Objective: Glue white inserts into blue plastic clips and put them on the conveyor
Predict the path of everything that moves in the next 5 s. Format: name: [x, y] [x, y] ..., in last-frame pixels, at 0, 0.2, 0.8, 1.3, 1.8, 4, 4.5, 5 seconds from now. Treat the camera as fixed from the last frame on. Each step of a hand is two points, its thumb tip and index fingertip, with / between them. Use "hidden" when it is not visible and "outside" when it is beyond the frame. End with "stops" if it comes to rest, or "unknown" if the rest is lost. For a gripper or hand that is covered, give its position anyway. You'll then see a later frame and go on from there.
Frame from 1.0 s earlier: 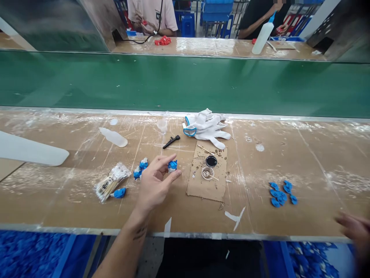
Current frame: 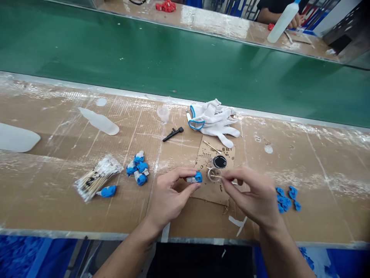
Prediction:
blue clip with white insert: [139, 158] [139, 158] [139, 158] [139, 158] [139, 158] [142, 158] [176, 170] [186, 172]
wooden glue swab: [219, 177] [222, 181] [211, 184] [221, 178] [219, 179] [219, 179] [219, 179] [215, 175]
left hand: [199, 182]/[198, 175] [203, 185]/[199, 177] [204, 188]/[198, 180] [202, 187]/[198, 180] [196, 186]/[190, 176] [143, 156]/[141, 155] [176, 171]/[172, 160] [189, 176]/[182, 166]
right hand: [226, 177]/[224, 181] [234, 183]/[237, 185] [217, 184]/[216, 191] [230, 182]/[228, 184] [315, 193]/[314, 191] unknown

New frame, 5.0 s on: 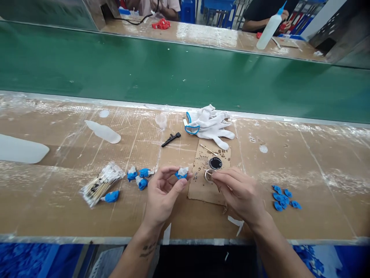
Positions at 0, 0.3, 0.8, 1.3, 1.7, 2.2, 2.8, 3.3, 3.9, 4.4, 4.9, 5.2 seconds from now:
blue clip with white insert: [182, 174] [178, 177] [180, 173] [164, 168] [179, 172] [192, 182] [196, 185] [197, 186] [199, 186] [197, 186] [205, 200] [208, 201]
wooden glue swab: [211, 175] [215, 177] [213, 176] [214, 175] [213, 174] [222, 176] [207, 185] [230, 181] [216, 178] stops
small blue plastic cap: hidden hidden hidden hidden hidden hidden hidden hidden hidden [282, 186] [230, 212] [221, 208]
left hand: [186, 177]/[179, 168] [183, 180]/[180, 169] [181, 176]/[178, 169] [161, 170]/[164, 163] [178, 176]/[180, 167] [197, 187]/[194, 177] [204, 191]/[202, 180] [203, 192]/[202, 181] [197, 191]/[198, 181] [196, 190]/[198, 180] [208, 206]/[208, 195] [208, 207]/[209, 195]
right hand: [217, 178]/[209, 180] [217, 176]/[213, 180] [219, 175]/[216, 179] [219, 176]/[218, 180] [218, 176]/[216, 180] [228, 178]/[228, 181] [216, 188]/[213, 194] [236, 183]/[237, 185] [318, 190]/[310, 194] [277, 187]/[276, 185] [219, 218]/[236, 226] [219, 211]/[221, 202]

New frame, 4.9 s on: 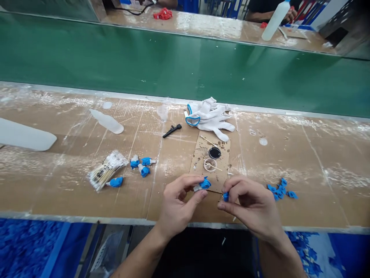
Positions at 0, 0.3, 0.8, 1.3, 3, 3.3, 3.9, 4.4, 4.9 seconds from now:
blue clip with white insert: [203, 185] [206, 186] [209, 188] [210, 198] hidden hidden hidden hidden hidden
blue clip with white insert: [147, 161] [147, 161] [147, 161] [147, 161] [165, 156] [177, 156] [185, 164] [195, 172] [194, 173]
wooden glue swab: [214, 167] [214, 167] [214, 167] [214, 167] [214, 167] [214, 168] [209, 164] [211, 170] [201, 172]
small blue plastic cap: [226, 196] [218, 192] [214, 195] [212, 202] hidden hidden hidden hidden hidden
left hand: [206, 191]/[206, 181] [206, 191]/[207, 182] [211, 197]/[207, 189] [210, 208]/[206, 205] [162, 152]/[162, 148] [183, 159]/[177, 147] [189, 168]/[188, 158] [201, 176]/[194, 168] [200, 178]/[194, 170]
right hand: [216, 201]/[231, 208] [216, 196]/[218, 186] [215, 193]/[216, 194] [211, 200]/[214, 191] [246, 191]/[247, 180] [220, 170]/[214, 172] [215, 165]/[212, 169] [222, 172]/[224, 171] [209, 173]/[207, 175]

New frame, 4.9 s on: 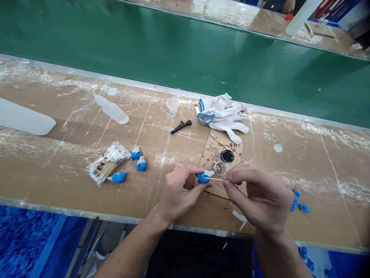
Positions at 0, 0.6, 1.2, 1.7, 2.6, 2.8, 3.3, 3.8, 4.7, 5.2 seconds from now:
blue clip with white insert: [205, 177] [203, 175] [195, 166] [203, 174] [225, 210] [226, 210] [238, 225] [244, 239] hidden hidden
wooden glue swab: [217, 179] [246, 173] [227, 174] stops
small blue plastic cap: hidden hidden hidden [284, 199] [234, 217] [231, 212] [240, 233] [247, 246] hidden hidden
left hand: [210, 183]/[205, 173] [207, 180]/[205, 172] [195, 171]/[196, 159] [201, 179]/[200, 167] [226, 217]/[230, 204] [229, 217]/[229, 207] [231, 241]/[241, 225] [237, 249]/[252, 244] [144, 175]/[142, 174] [133, 155]/[143, 152]
right hand: [224, 181]/[226, 185] [253, 176]/[258, 177] [327, 191]/[325, 187] [283, 196]/[283, 197] [234, 218]/[237, 227] [231, 221]/[228, 225] [242, 242]/[248, 206] [247, 261]/[231, 218] unknown

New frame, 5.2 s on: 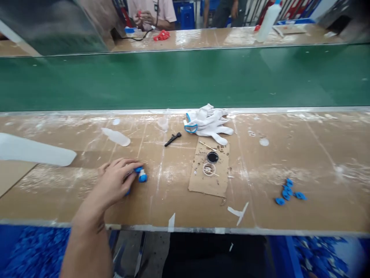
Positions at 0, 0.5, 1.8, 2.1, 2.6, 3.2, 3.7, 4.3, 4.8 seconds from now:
blue clip with white insert: [139, 169] [155, 167] [193, 178] [197, 182] [197, 183] [197, 183] [195, 182] [200, 193] [212, 197]
wooden glue swab: [213, 172] [213, 172] [221, 169] [215, 177] [208, 181] [212, 180] [213, 173] stops
small blue plastic cap: hidden hidden hidden hidden hidden hidden hidden [278, 200] [252, 202]
left hand: [136, 170]/[145, 166] [152, 169]/[153, 159] [199, 183]/[195, 170] [206, 190]/[192, 185] [207, 191]/[192, 187] [207, 191]/[191, 188] [201, 187]/[192, 182] [207, 198]/[202, 189] [215, 204]/[215, 190]

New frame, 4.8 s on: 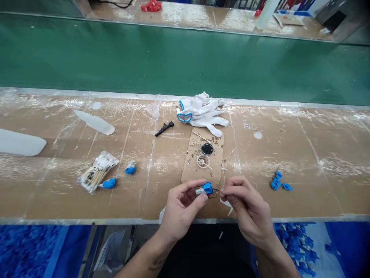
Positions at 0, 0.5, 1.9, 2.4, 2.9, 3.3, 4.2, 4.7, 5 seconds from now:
blue clip with white insert: [205, 189] [203, 192] [240, 208] hidden hidden hidden hidden hidden hidden
blue clip with white insert: [131, 168] [131, 168] [131, 168] [145, 169] [162, 170] [173, 162] [179, 166] [187, 170] [189, 172]
small blue plastic cap: [244, 193] [211, 198] [249, 211] hidden hidden hidden hidden hidden hidden
left hand: [209, 196]/[209, 183] [205, 198]/[210, 188] [176, 194]/[180, 186] unknown
right hand: [227, 195]/[218, 195] [215, 198]/[210, 199] [236, 215]/[238, 201] unknown

